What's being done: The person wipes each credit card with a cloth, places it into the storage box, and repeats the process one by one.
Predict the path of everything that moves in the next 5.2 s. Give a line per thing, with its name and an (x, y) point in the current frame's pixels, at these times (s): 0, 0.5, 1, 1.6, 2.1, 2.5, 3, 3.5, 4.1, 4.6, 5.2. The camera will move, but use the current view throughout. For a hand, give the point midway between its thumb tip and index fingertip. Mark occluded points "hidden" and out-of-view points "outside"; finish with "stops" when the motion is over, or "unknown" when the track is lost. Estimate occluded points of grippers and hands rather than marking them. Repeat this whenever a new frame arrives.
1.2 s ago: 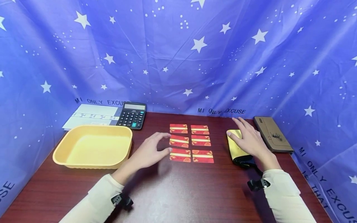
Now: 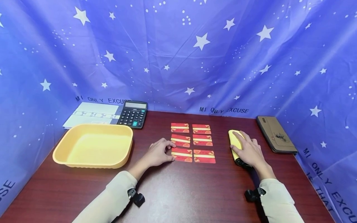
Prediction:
yellow and black cloth: (240, 148) (239, 148) (238, 147) (231, 141) (217, 139) (204, 140) (195, 142) (190, 143) (194, 143) (198, 142) (207, 137)
red credit card: (182, 155) (182, 154) (181, 153) (180, 137) (183, 128) (183, 130) (181, 130) (178, 129) (180, 130) (183, 128) (179, 124)
left hand: (177, 155) (177, 155) (177, 152) (173, 137) (176, 128) (178, 128) (181, 129) (181, 128) (181, 127) (179, 125) (172, 122)
right hand: (235, 139) (236, 139) (236, 137) (229, 131) (216, 129) (202, 131) (193, 134) (187, 136) (190, 134) (196, 131) (206, 126)

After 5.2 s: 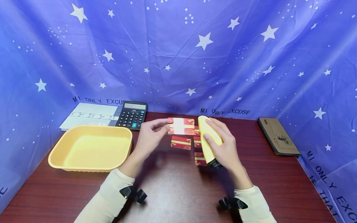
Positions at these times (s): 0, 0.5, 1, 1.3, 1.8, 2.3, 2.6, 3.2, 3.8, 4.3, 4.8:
yellow and black cloth: (210, 141) (212, 140) (213, 140) (213, 140) (210, 141) (205, 142) (201, 143) (192, 146) (198, 146) (210, 144) (217, 146)
red credit card: (181, 126) (179, 121) (179, 122) (179, 123) (180, 126) (182, 127) (183, 128) (177, 128) (182, 131) (191, 136) (164, 130)
left hand: (173, 124) (171, 122) (171, 123) (171, 123) (173, 122) (175, 124) (177, 125) (182, 128) (183, 130) (183, 132) (153, 125)
right hand: (209, 129) (211, 128) (209, 129) (210, 129) (207, 130) (202, 132) (198, 132) (188, 136) (194, 135) (206, 133) (214, 135)

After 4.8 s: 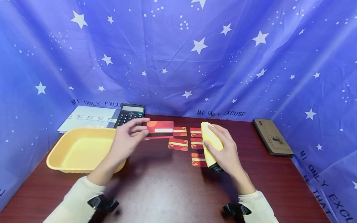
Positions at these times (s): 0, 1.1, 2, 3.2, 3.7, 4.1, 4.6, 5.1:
yellow and black cloth: (213, 146) (216, 148) (216, 148) (218, 146) stops
red credit card: (160, 129) (112, 143) (110, 143) (111, 147) stops
left hand: (150, 126) (102, 138) (100, 138) (152, 133) (174, 143) stops
right hand: (209, 135) (213, 137) (213, 138) (215, 134) stops

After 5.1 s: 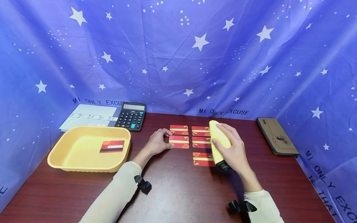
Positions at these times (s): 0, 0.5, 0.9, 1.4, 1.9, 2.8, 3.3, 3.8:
yellow and black cloth: (221, 145) (219, 145) (215, 143) (211, 142) (201, 142) (190, 145) (184, 146) (190, 144)
red credit card: (179, 142) (178, 140) (177, 134) (176, 129) stops
left hand: (175, 142) (173, 139) (172, 133) (170, 128) (170, 127) (175, 128) stops
right hand: (218, 133) (216, 133) (213, 131) (209, 130) (198, 131) (186, 134) (180, 135) (187, 132)

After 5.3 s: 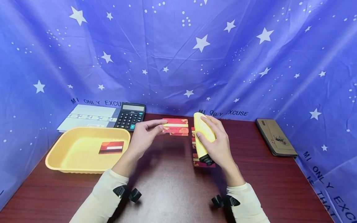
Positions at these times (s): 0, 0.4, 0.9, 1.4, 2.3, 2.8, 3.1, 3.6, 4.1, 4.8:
yellow and black cloth: (205, 138) (205, 138) (204, 138) (204, 139) (201, 140) (197, 143) (196, 143) (193, 144) (188, 147) (194, 144)
red credit card: (175, 125) (177, 123) (178, 125) (176, 126) (176, 127) (178, 128) (178, 129) (177, 130) (174, 129) (178, 132)
left hand: (167, 124) (167, 125) (168, 124) (167, 124) (168, 125) (170, 126) (172, 127) (175, 127) (176, 129) (177, 130)

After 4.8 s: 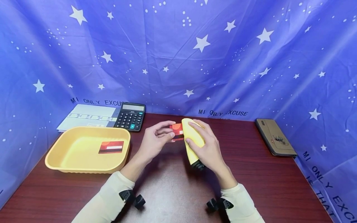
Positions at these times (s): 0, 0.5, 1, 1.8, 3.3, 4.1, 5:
yellow and black cloth: (194, 144) (201, 140) (205, 139) hidden (209, 137) (219, 134) (218, 135)
red credit card: (178, 131) (181, 131) (165, 130) (109, 137) (110, 158) stops
left hand: (177, 129) (174, 128) (155, 125) (99, 134) (111, 138) (170, 124) (175, 131)
right hand: (190, 132) (199, 128) (201, 127) unknown

